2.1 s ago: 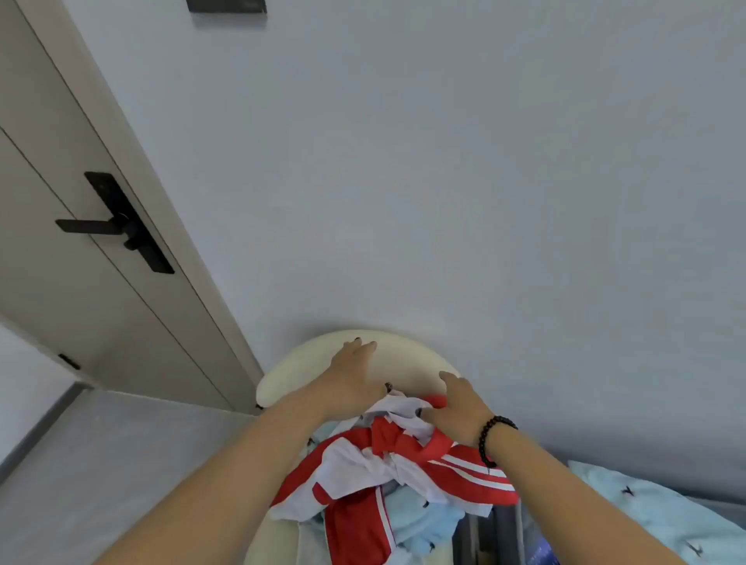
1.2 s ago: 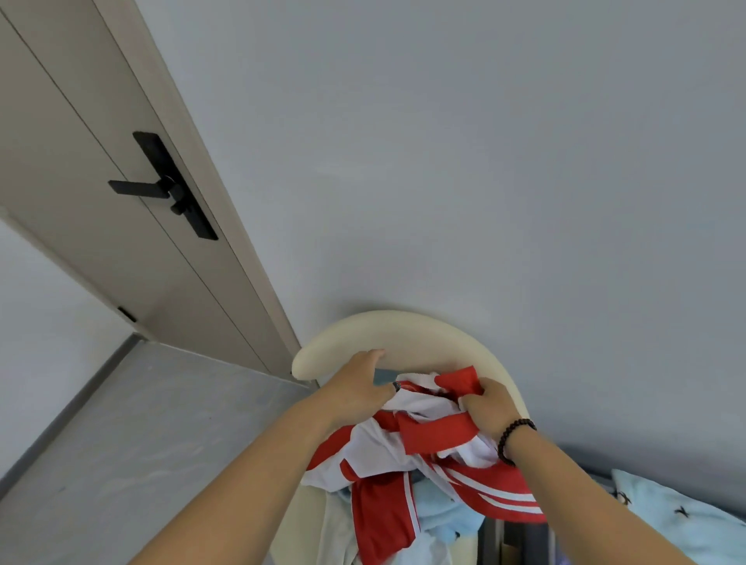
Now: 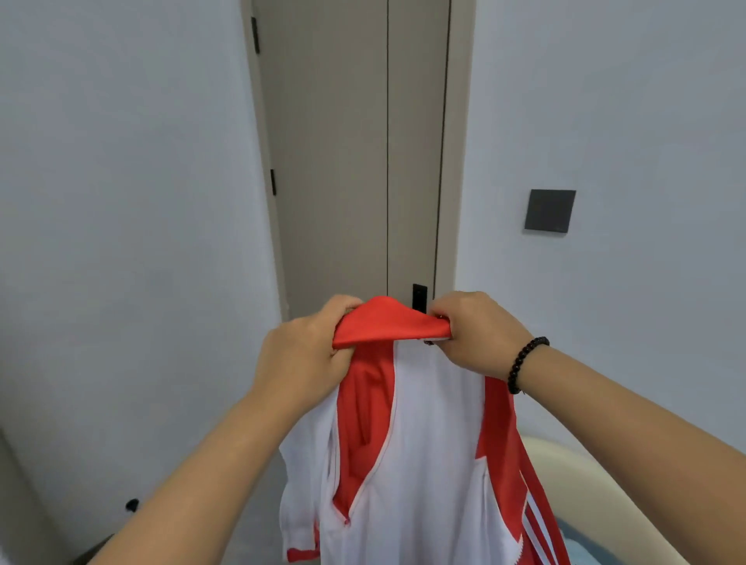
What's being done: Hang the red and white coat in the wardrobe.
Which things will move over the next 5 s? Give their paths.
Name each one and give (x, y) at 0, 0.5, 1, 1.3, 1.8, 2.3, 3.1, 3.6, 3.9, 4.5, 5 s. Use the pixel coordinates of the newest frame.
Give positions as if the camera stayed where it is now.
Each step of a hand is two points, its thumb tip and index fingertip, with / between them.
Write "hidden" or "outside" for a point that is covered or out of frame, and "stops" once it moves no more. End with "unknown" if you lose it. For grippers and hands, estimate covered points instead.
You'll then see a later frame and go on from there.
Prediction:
red and white coat: (414, 443) (190, 517) outside outside outside outside hidden hidden hidden outside hidden
left hand: (349, 334)/(362, 308) (47, 427)/(42, 448) outside outside outside outside unknown
right hand: (435, 331)/(438, 337) (320, 344)/(319, 360) (99, 409)/(112, 428) outside outside outside unknown

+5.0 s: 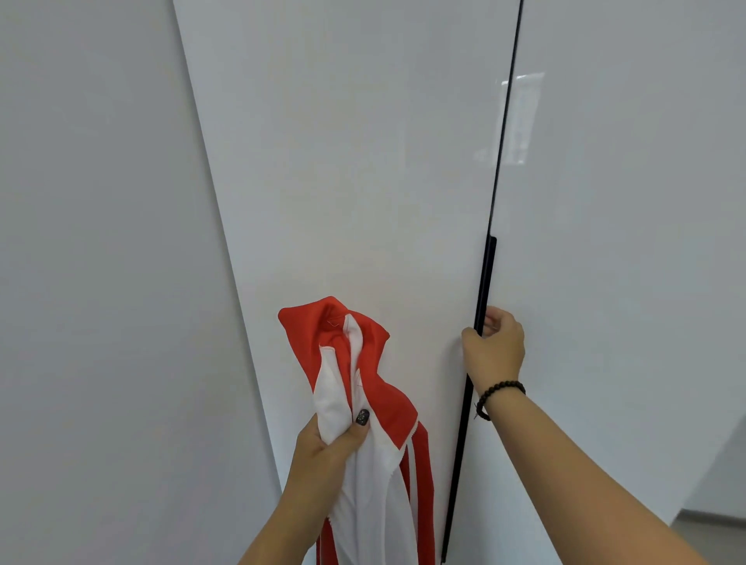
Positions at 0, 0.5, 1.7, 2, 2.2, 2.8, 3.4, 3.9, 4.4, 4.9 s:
red and white coat: (364, 431) (380, 493) outside outside outside outside outside (552, 505) (544, 407) (539, 354)
white wardrobe door with black handle: (618, 280) (656, 335) outside outside outside outside stops
left hand: (365, 410)/(354, 402) (383, 472)/(375, 446) outside outside outside outside (658, 499)/(671, 448) (524, 381)/(530, 396) (554, 336)/(555, 348) (544, 290)/(552, 296)
right hand: (472, 329)/(483, 307) (499, 367)/(506, 346) outside outside outside outside outside (596, 412)/(660, 462) (607, 332)/(595, 363) (529, 333)/(518, 328)

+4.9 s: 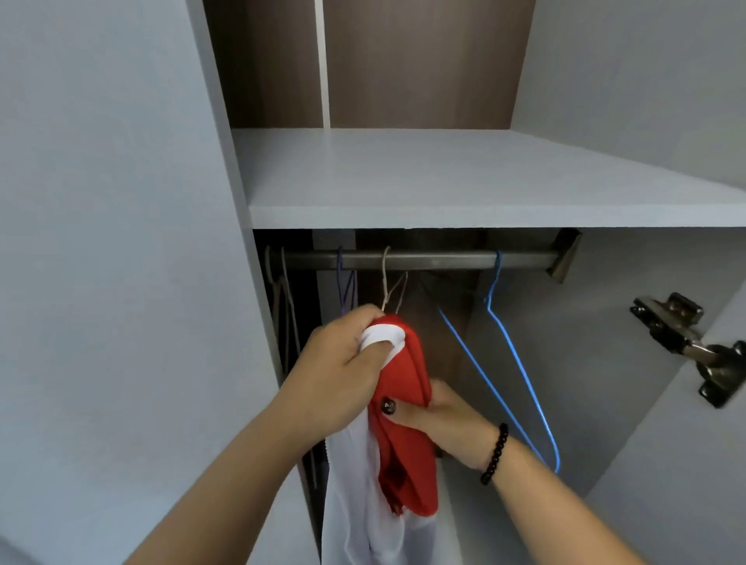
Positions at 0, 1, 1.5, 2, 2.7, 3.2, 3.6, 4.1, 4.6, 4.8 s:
red and white coat: (382, 448) outside outside outside hidden hidden hidden hidden hidden hidden
plain white wardrobe door: (128, 280) (48, 260) outside outside outside hidden hidden hidden hidden hidden
left hand: (393, 332)/(402, 344) (270, 431)/(268, 379) (181, 548)/(183, 506) outside unknown
right hand: (370, 407)/(364, 388) (409, 532)/(401, 550) outside outside outside unknown

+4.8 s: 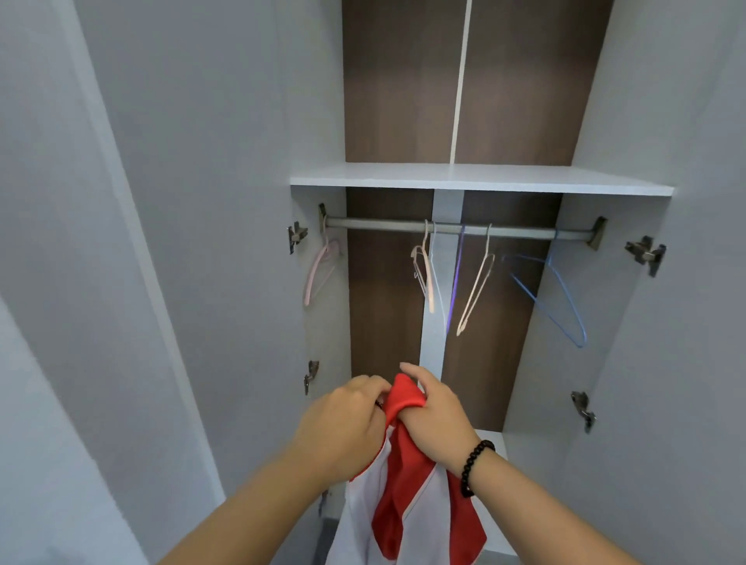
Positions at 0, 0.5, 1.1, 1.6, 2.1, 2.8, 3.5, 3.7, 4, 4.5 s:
red and white coat: (408, 483) (576, 465) (551, 395) (492, 318) (476, 295) (488, 288) (446, 333) (425, 361) (393, 377) (395, 427)
blue hanger: (548, 288) (548, 288) (548, 288) (548, 288) (548, 288) (552, 276) (535, 313) (536, 346) (535, 349) (560, 418)
left hand: (382, 395)/(397, 384) (504, 398)/(524, 399) (540, 318)/(545, 325) (494, 270)/(497, 274) (470, 256)/(476, 258) (477, 255)/(484, 255) (438, 279)/(443, 283) (420, 294)/(426, 301) (396, 310)/(394, 319) (384, 330)/(383, 344)
right hand: (397, 395)/(397, 358) (537, 383)/(539, 365) (543, 352)/(546, 362) (513, 306)/(517, 297) (546, 253)/(559, 253) (549, 249)/(547, 252) (541, 298)/(533, 297) (539, 315)/(534, 319) (533, 321)/(531, 329) (539, 392)/(543, 406)

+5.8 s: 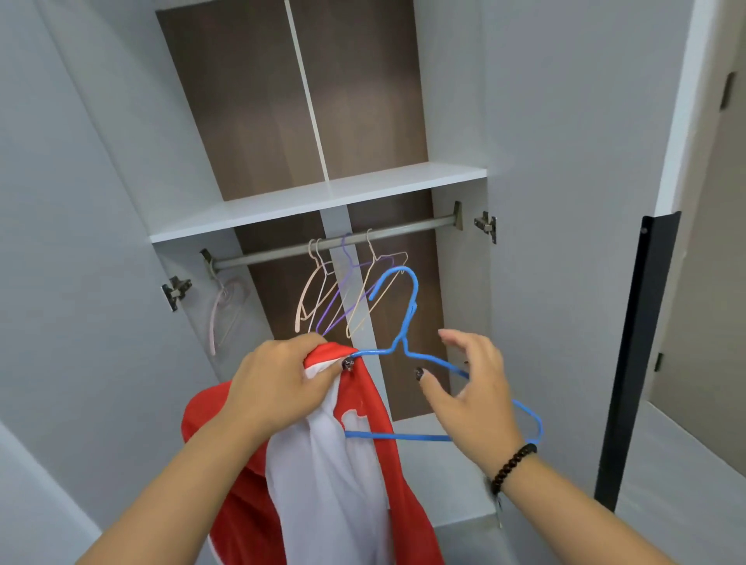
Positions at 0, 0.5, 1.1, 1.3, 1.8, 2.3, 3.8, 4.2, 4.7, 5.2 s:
red and white coat: (321, 466) (267, 434) (269, 457) (281, 457) (318, 447) (322, 452) (377, 435) (461, 416) (489, 400) (421, 336)
blue hanger: (402, 384) (355, 310) (237, 364) (227, 374) (290, 387) (317, 380) (384, 370) (467, 355) (487, 344) (439, 299)
left hand: (344, 360)/(337, 354) (286, 289)/(277, 286) (163, 364)/(158, 368) (152, 377)/(146, 379) (233, 393)/(227, 388) (266, 384)/(258, 391) (336, 369)/(334, 356) (434, 389)/(419, 380) (437, 378)/(434, 369) (404, 315)/(402, 311)
right hand: (426, 371)/(434, 339) (324, 400)/(344, 365) (387, 358)/(381, 351) (415, 341)/(411, 338) (402, 325)/(410, 337) (351, 366)/(352, 336) (399, 348)/(409, 363) (485, 331)/(512, 360) (499, 325)/(503, 337) (447, 282)/(447, 283)

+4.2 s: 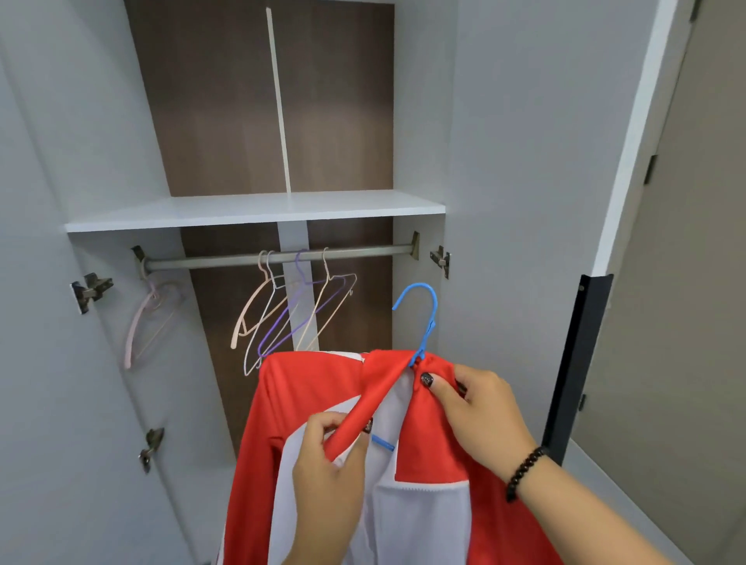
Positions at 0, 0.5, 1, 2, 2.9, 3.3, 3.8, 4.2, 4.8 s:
red and white coat: (394, 466) (426, 444) (366, 367) (373, 316) (364, 323) (347, 335) (340, 342) (336, 343) (338, 351)
blue hanger: (408, 396) (429, 382) (387, 329) (376, 284) (375, 298) stops
left hand: (369, 432)/(354, 422) (376, 416)/(373, 406) (350, 343)/(349, 339) (342, 298)/(344, 301) (339, 339)/(337, 331) (311, 330)/(312, 333) (305, 359)/(303, 344) (298, 378)/(297, 375) (296, 385)/(283, 375)
right hand: (428, 373)/(452, 407) (443, 364)/(446, 378) (398, 313)/(397, 314) (386, 270)/(388, 275) (384, 310)/(391, 284) (368, 314)/(370, 313) (361, 323)/(368, 322) (361, 330)/(361, 329) (354, 351)/(359, 351)

